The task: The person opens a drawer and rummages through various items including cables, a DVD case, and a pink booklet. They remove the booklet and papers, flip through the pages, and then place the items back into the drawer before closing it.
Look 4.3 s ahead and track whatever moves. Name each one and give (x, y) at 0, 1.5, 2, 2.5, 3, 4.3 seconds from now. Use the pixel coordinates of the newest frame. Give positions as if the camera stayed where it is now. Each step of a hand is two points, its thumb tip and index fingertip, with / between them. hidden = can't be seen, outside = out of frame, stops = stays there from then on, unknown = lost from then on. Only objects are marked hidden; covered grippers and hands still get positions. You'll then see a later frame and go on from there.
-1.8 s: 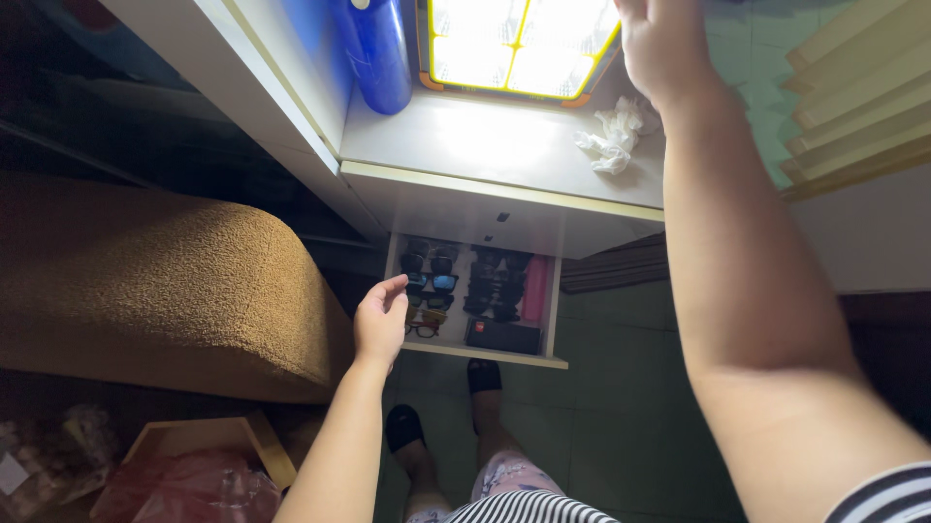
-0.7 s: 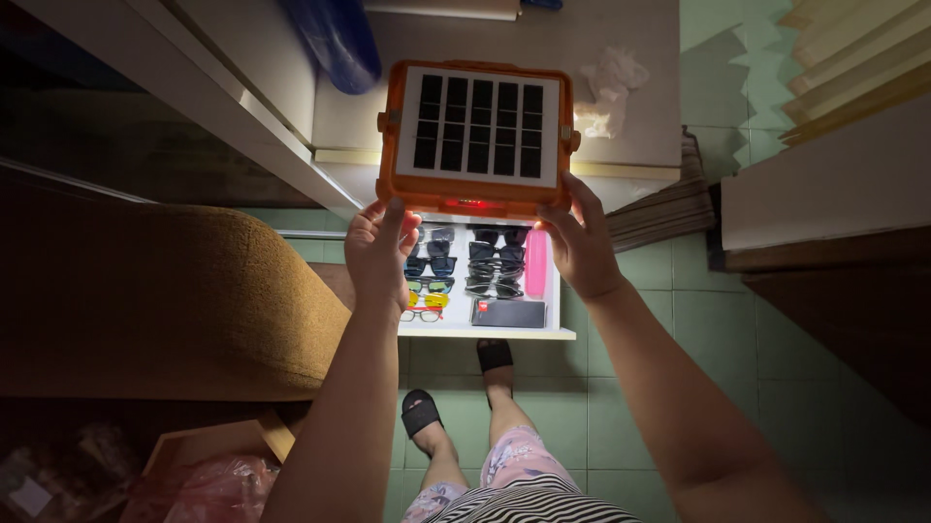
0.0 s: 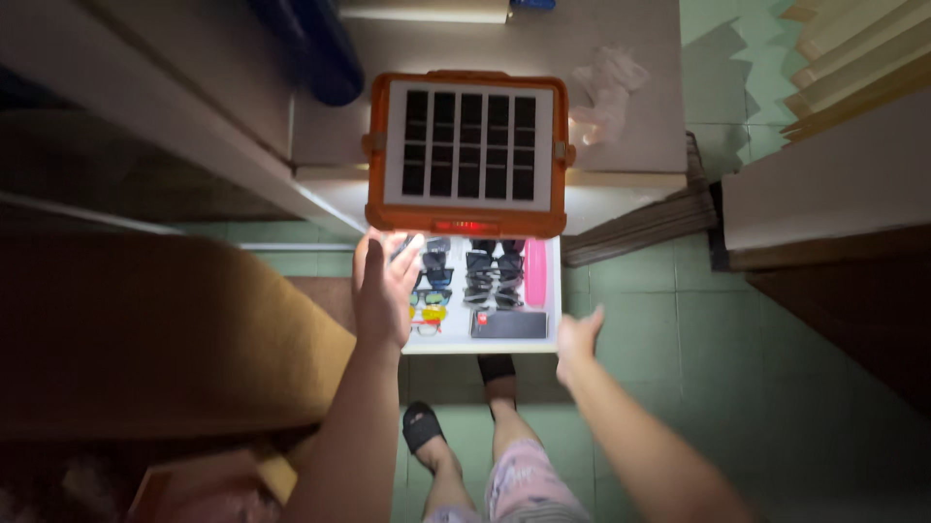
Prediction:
white drawer of sunglasses: (468, 298) hidden (499, 229) stops
left hand: (373, 241)/(381, 226) (432, 314)/(424, 303) (425, 337)/(413, 334) (440, 293)/(421, 268) (449, 266)/(444, 232) (451, 263)/(449, 261)
right hand: (560, 319)/(595, 312) (517, 228)/(519, 218) (538, 315)/(563, 303) (550, 280)/(569, 259) (556, 250)/(573, 242) (563, 271)/(567, 267)

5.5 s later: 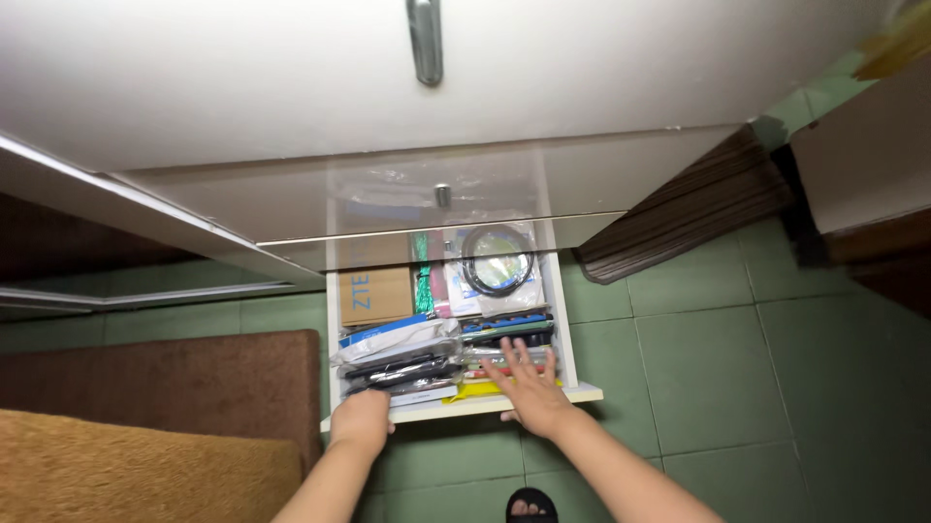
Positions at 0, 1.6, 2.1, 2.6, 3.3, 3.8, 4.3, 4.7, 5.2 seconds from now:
crumpled white tissue: hidden hidden hidden (493, 337) hidden hidden (538, 299) (545, 280) (547, 280)
coiled black cable in clear bag: (496, 261) (496, 261) (496, 261) (496, 261) (504, 256) (507, 266) (386, 285) (368, 274) (365, 283)
white DVD writer box: (492, 291) (492, 291) (492, 291) (492, 291) (492, 291) (492, 291) (492, 291) (504, 272) (494, 270)
left hand: (380, 422)/(379, 421) (387, 409)/(384, 390) (396, 364)/(386, 328) (428, 351)/(410, 318) outside (470, 323)/(475, 322) (375, 301)/(360, 290) (366, 279)/(317, 278) (457, 282)/(447, 277)
right hand: (503, 420)/(481, 361) outside (464, 348)/(457, 306) (468, 343)/(466, 308) (519, 291)/(510, 283) (518, 294)/(510, 287) (528, 289)/(545, 266) (528, 271)/(534, 278) (526, 269)/(532, 277)

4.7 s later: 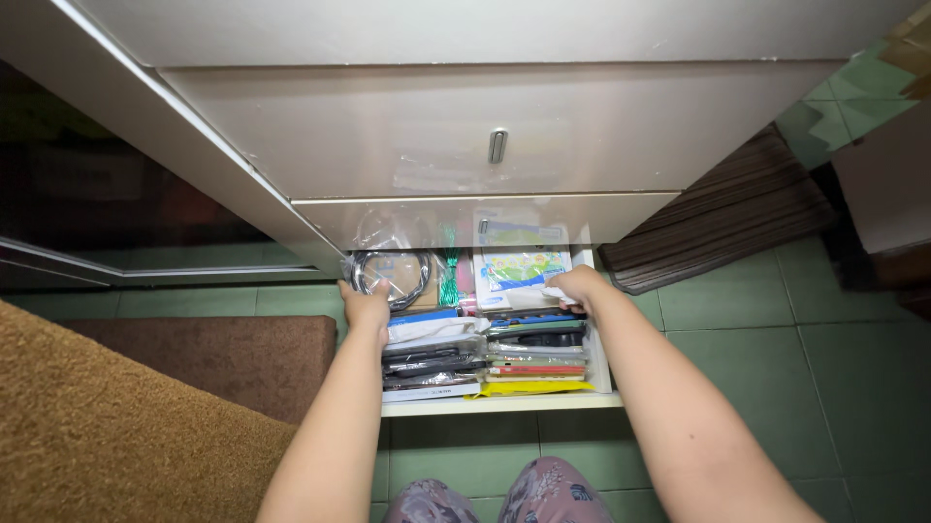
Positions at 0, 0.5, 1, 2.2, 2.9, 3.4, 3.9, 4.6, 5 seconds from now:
crumpled white tissue: (560, 296) (563, 293) (579, 297) (562, 452) (572, 456) (568, 386) (545, 375) (501, 353) (627, 313)
white DVD writer box: (522, 283) (513, 280) (511, 281) (484, 350) (482, 341) (507, 367) stops
colorful English disc in sleeve: (522, 267) (512, 266) (510, 258) (491, 378) (510, 387) (468, 359) (499, 362) (494, 348) (480, 338)
left hand: (386, 281)/(337, 278) (476, 290)/(465, 284) (470, 281)/(464, 279) (450, 430)/(440, 380) (469, 405)/(451, 377) (440, 357)/(437, 336) (482, 362)/(480, 327) (478, 349)/(478, 312) (437, 345)/(445, 295)
right hand: (547, 284)/(552, 291) (545, 281)/(550, 290) (548, 257)/(558, 291) (538, 413)/(547, 362) (552, 417)/(547, 398) (577, 337)/(552, 347) (533, 298)/(529, 299) (490, 343)/(503, 333) (654, 265)/(612, 283)

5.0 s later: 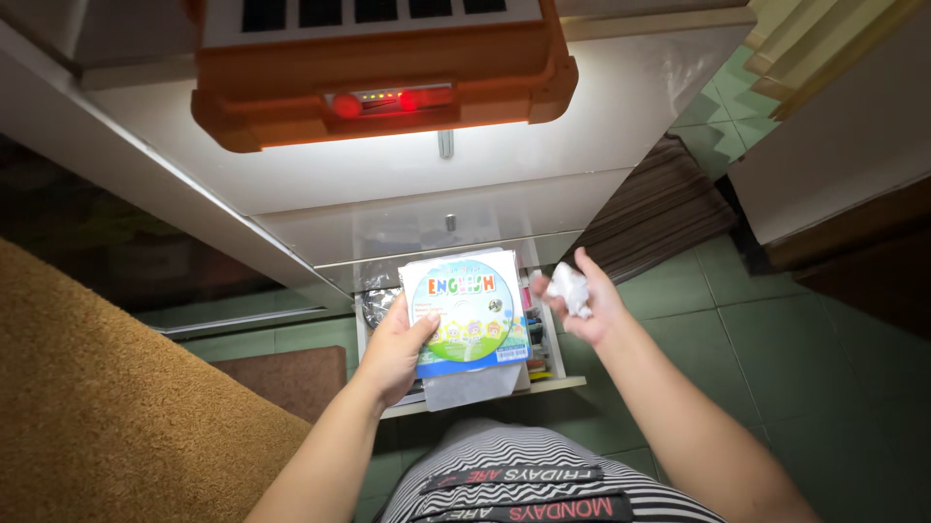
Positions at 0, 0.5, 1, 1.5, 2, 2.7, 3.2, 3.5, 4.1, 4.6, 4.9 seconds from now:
crumpled white tissue: (569, 289) (546, 346) (531, 331) (556, 261) (474, 296) (569, 349) (538, 367) (558, 385) (514, 393) (511, 298) (502, 284)
white DVD writer box: (495, 347) (495, 347) (495, 347) (495, 347) (495, 347) (495, 347) (476, 338) (495, 357) (456, 392) (444, 396) (451, 378)
colorful English disc in sleeve: (465, 311) (482, 320) (514, 316) (485, 342) (499, 343) (428, 368) (415, 401) (456, 397) hidden hidden hidden
white CD-R in clear sleeve: hidden (419, 317) (458, 308) (482, 300) (488, 296) (414, 331) (387, 370) (427, 376) (424, 387) stops
left hand: (438, 315)/(440, 286) (429, 316)/(427, 295) (427, 292)/(429, 284) (441, 291)/(457, 275) (454, 291)/(470, 272) (384, 325)/(392, 317) (357, 369)/(365, 360) (398, 361)/(406, 355) (416, 383)/(369, 375) (414, 386)/(401, 371) (417, 383)/(417, 360)
right hand: (580, 253)/(556, 270) (521, 316)/(521, 306) (515, 296)/(501, 298) (553, 282)/(569, 244) (502, 301)/(478, 276) (553, 337)/(563, 338) (511, 359)/(514, 367) (531, 383)/(525, 380) (494, 407)/(483, 385) (506, 280)/(504, 281) (500, 269)/(504, 273)

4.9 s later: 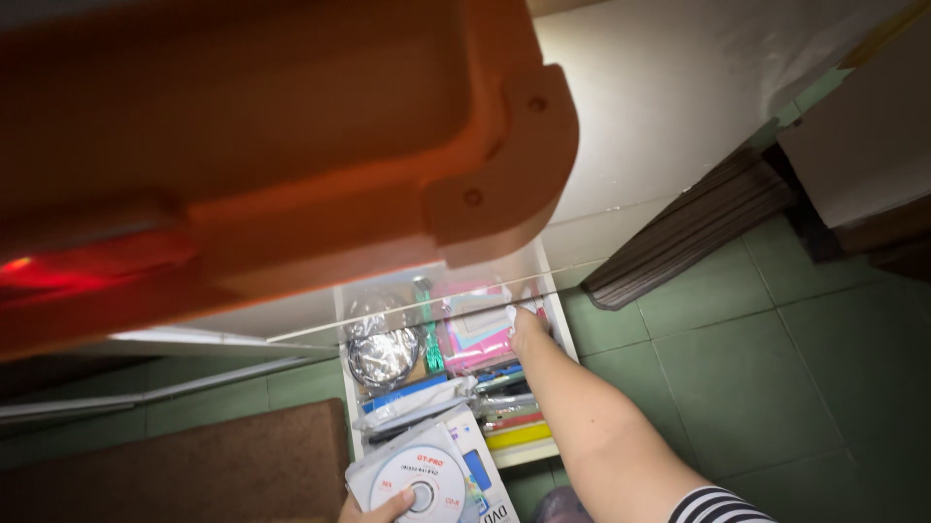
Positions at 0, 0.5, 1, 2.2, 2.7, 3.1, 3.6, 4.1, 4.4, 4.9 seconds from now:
crumpled white tissue: (514, 318) (558, 346) (612, 381) (500, 334) (612, 431) (711, 465) (583, 493) (586, 362) (552, 333) hidden
white DVD writer box: (454, 477) (453, 470) (448, 451) (441, 451) (446, 457) (445, 462) (493, 472) (508, 357) (495, 327) (493, 313)
white CD-R in clear sleeve: (417, 494) (417, 484) (411, 462) (396, 467) (404, 469) (403, 463) (466, 442) (492, 328) (485, 303) hidden
small stack of grey and blue papers: (480, 320) (476, 320) (570, 369) (699, 369) stops
pink booklet: (480, 346) (480, 346) (480, 346) (503, 323) (565, 377) (674, 396) (640, 369) stops
left hand: (412, 490)/(412, 449) (420, 478)/(428, 424) (404, 459)/(397, 428) (400, 469)/(396, 435) (396, 466)/(394, 438) (393, 460)/(392, 436) (457, 437)/(458, 422) (475, 331)/(466, 327) (463, 328)/(462, 321) (448, 317)/(467, 322)
right hand: (509, 301)/(514, 303) (507, 289)/(508, 296) (593, 359)/(596, 346) (503, 307)/(501, 309) (605, 400)/(604, 392) (698, 429)/(697, 428) (533, 476)/(525, 440) (544, 335)/(545, 350) (528, 310)/(527, 316) (525, 343)/(529, 289)

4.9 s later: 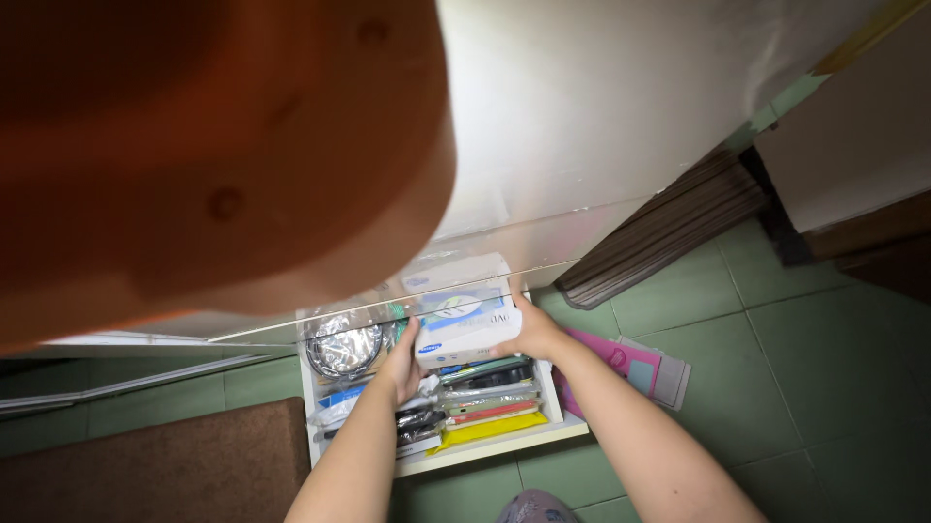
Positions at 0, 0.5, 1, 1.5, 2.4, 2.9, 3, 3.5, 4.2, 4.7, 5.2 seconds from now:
white drawer with colorful boxes: (509, 145) (509, 145) (509, 145) (509, 145) (509, 145) (509, 145) (509, 145) (509, 145) (307, 282) (236, 308) hidden
crumpled white tissue: hidden hidden hidden hidden hidden (509, 382) (532, 387) (547, 407) (820, 239) hidden hidden
green lanyard with clear badge holder: (400, 325) (400, 325) (400, 325) (411, 325) (417, 339) (408, 377) (388, 412) (336, 485) hidden hidden hidden
left hand: (417, 321)/(437, 326) (452, 369)/(420, 358) (423, 371)/(398, 354) (425, 344)/(405, 342) (427, 339)/(411, 341) (408, 376)/(405, 380) (387, 408)/(392, 402) (379, 429)/(382, 400) outside unknown
right hand: (496, 353)/(503, 296) (495, 353)/(514, 303) (507, 337)/(514, 323) (503, 364)/(476, 341) (511, 371)/(476, 345) (502, 368)/(485, 344) (518, 375)/(515, 364) (517, 400)/(521, 377) unknown

